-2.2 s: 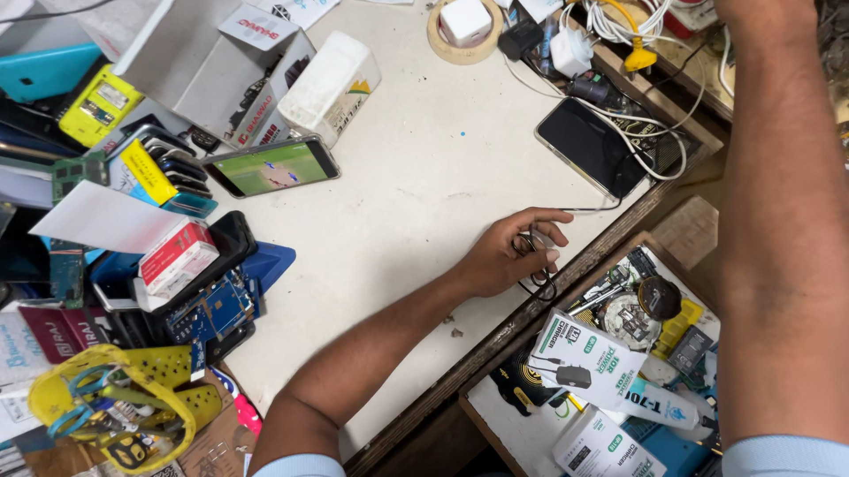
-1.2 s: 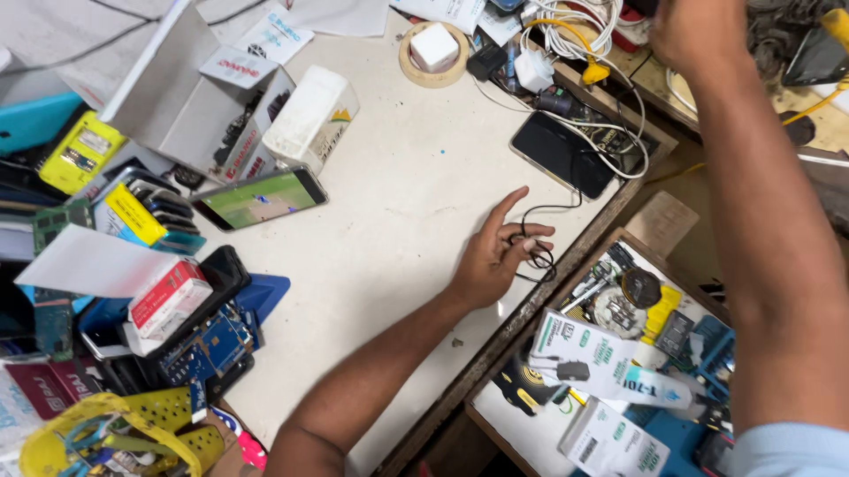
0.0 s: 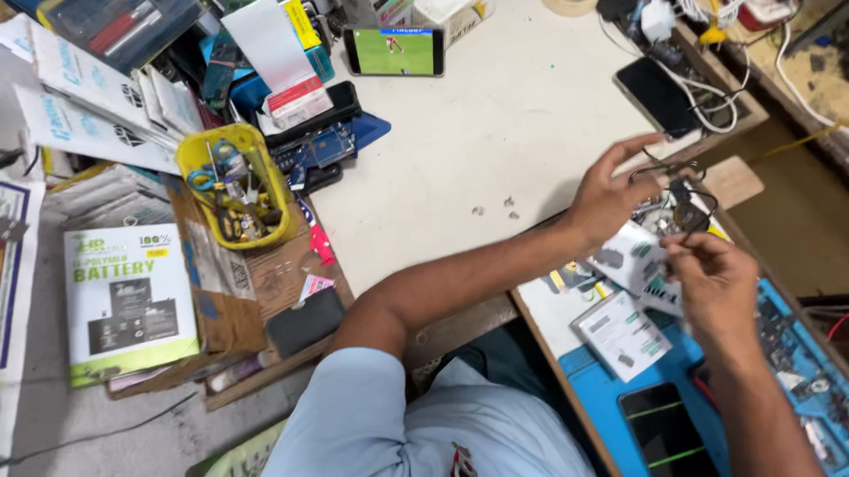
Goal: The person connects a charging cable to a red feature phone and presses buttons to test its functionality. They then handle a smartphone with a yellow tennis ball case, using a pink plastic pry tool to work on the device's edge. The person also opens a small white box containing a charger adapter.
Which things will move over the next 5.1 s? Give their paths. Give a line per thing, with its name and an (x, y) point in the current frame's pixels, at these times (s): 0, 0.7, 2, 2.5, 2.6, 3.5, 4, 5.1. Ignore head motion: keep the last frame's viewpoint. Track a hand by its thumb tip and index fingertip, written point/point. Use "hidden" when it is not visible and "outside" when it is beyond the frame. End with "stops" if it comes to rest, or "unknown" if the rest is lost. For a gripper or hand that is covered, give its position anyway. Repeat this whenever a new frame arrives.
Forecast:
red and black feature phone: (703, 384) (703, 384) (703, 384) (703, 384) (703, 384) (703, 384) (703, 384) (778, 411)
black charging cable: (679, 196) (830, 471) (818, 396) (842, 354) (838, 358) (792, 366) outside outside
black smartphone with rubber bands: (666, 431) (666, 431) (755, 385) (753, 280) (746, 272) (739, 262) outside outside
left hand: (663, 184)/(660, 139) (654, 436)/(717, 420) (699, 392)/(814, 352) (792, 298)/(813, 283) (767, 255)/(795, 250) (718, 192)/(792, 238) outside (739, 408)/(787, 380)
right hand: (672, 248)/(668, 245) (826, 475)/(825, 463) outside/(828, 421) outside/(840, 356) outside (780, 361)/(797, 367) outside (819, 460)/(836, 447)

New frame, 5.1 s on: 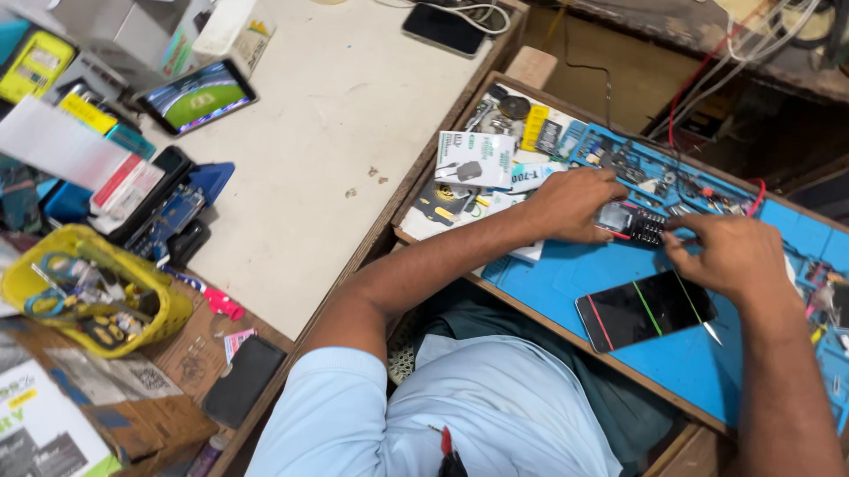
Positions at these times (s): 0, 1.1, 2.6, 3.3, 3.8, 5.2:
red and black feature phone: (631, 224) (553, 125) (553, 121) (563, 111) (560, 115) (543, 134)
black charging cable: (670, 166) (618, 161) (603, 167) (615, 170) (612, 174) (591, 204)
red charging cable: (756, 201) (700, 173) stops
left hand: (602, 237)/(617, 196) (532, 124)/(538, 90) (546, 111)/(534, 98) (567, 124)/(533, 71) (567, 127)/(534, 69) (569, 155)/(535, 75)
right hand: (668, 240)/(674, 224) (622, 200)/(623, 173) (583, 158)/(596, 146) (597, 163)/(609, 154) (596, 167)/(604, 157) (595, 180)/(597, 188)

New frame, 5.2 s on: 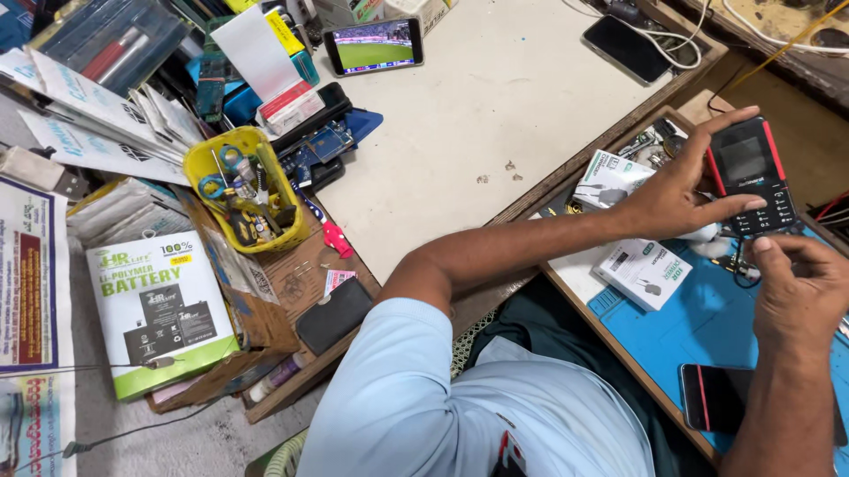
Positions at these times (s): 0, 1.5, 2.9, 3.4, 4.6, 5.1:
red and black feature phone: (749, 178) (765, 176) (772, 173) (780, 175) (763, 176) (763, 174)
left hand: (754, 209)/(750, 112) (765, 206)/(764, 106) (739, 164)/(758, 99) (745, 164)/(772, 105) (740, 188)/(760, 106) (748, 184)/(757, 105)
right hand: (761, 246)/(758, 255) (771, 250)/(770, 252) (776, 244)/(768, 242) (772, 242)/(766, 243) (769, 242)/(764, 241) (780, 240)/(770, 240)

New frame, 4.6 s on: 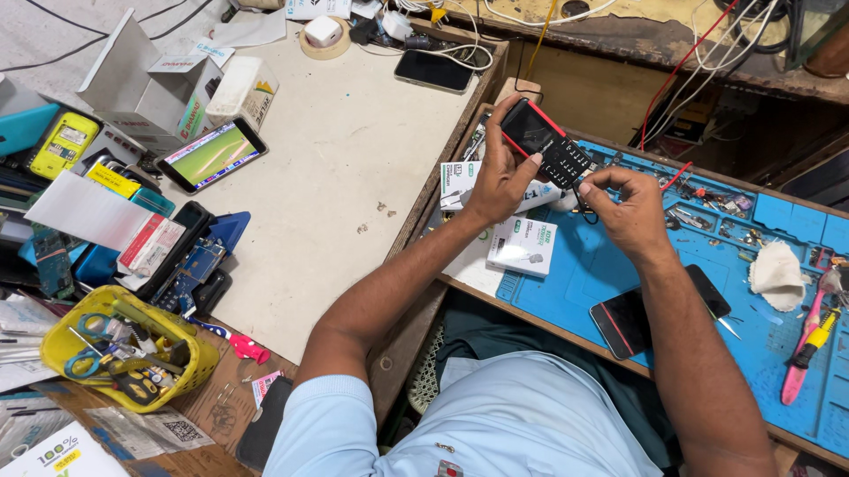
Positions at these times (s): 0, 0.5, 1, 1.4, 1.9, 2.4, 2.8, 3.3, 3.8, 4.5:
red and black feature phone: (545, 143) (544, 141) (458, 76) (320, 86) (362, 130) (363, 126) (359, 124) (359, 124) (359, 124) (440, 54)
black charging cable: (588, 212) (588, 211) (533, 113) (393, 131) (388, 155) (388, 155) (388, 155) (388, 155) (388, 155) (470, 116)
left hand: (536, 158)/(514, 94) (539, 153)/(513, 94) (453, 90)/(413, 63) (311, 84)/(321, 85) (363, 121)/(355, 124) (358, 122)/(349, 120) (338, 118)/(329, 113) (326, 121)/(329, 115) (347, 119)/(329, 114) (450, 75)/(451, 68)
right hand: (583, 187)/(581, 187) (588, 182)/(583, 184) (620, 162)/(618, 162) (591, 179)/(592, 174) (572, 194)/(575, 184) (570, 196)/(572, 186) (569, 196)/(570, 186) (568, 197)/(569, 187) (566, 199)/(569, 188) (569, 189)/(571, 178)

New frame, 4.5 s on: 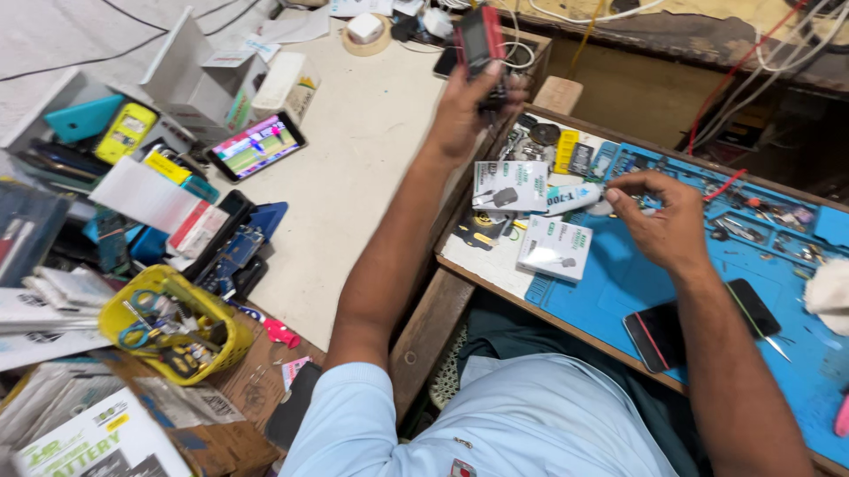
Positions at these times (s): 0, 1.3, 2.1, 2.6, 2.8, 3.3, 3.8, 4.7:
red and black feature phone: (483, 56) (555, 147) (558, 145) (558, 140) (558, 140) (568, 142) (552, 131) (556, 138)
black charging cable: (511, 117) (584, 222) (586, 226) (594, 196) (596, 194) (617, 196) (615, 171) (614, 202)
left hand: (492, 76)/(494, 69) (526, 109)/(568, 130) (547, 116)/(573, 121) (507, 108)/(565, 105) (504, 110)/(562, 108) (520, 114)/(569, 109) (495, 103)/(559, 116) (525, 113)/(552, 100)
right hand: (611, 193)/(614, 182) (583, 205)/(578, 206) (585, 204)/(580, 203) (587, 197)/(598, 181) (587, 196)/(598, 182) (604, 192)/(615, 184) (613, 180)/(627, 164) (596, 188)/(609, 189)

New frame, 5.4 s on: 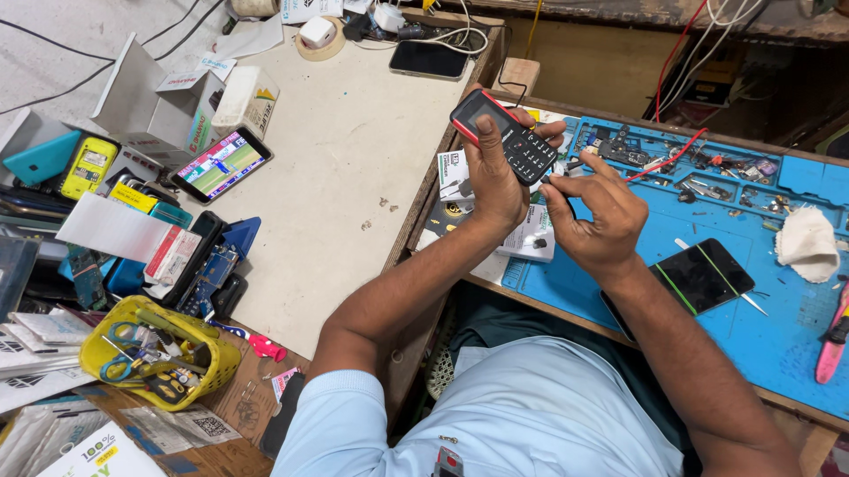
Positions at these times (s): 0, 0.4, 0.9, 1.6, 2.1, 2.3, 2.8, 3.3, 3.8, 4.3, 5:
red and black feature phone: (504, 136) (501, 138) (514, 154) (599, 114) (777, 106) (748, 108) (641, 137) (629, 141) (639, 159) (646, 159) (648, 159)
black charging cable: (556, 189) (535, 214) (534, 227) (570, 224) (622, 106) (601, 114) (551, 141) (543, 151) (550, 160) (561, 170) (564, 168)
white charger box with green print: (455, 175) (455, 175) (455, 175) (455, 175) (463, 181) (474, 204) (457, 187) stops
left hand: (481, 121)/(509, 111) (444, 115)/(504, 77) (456, 126)/(528, 107) (553, 160)/(570, 136) (538, 187)/(531, 130) (512, 200)/(516, 165) (557, 175)/(541, 167) (556, 171)/(551, 157) (564, 181)/(560, 166) (571, 187)/(568, 175) (571, 186)/(572, 175)
right hand: (543, 184)/(554, 183) (567, 172)/(564, 169) (548, 181)/(538, 191) (608, 153)/(602, 149) (730, 115)/(759, 102) (722, 119)/(730, 109) (614, 145)/(619, 136) (616, 144)/(610, 139) (640, 140)/(636, 131) (658, 134)/(633, 138) (653, 135)/(634, 136)

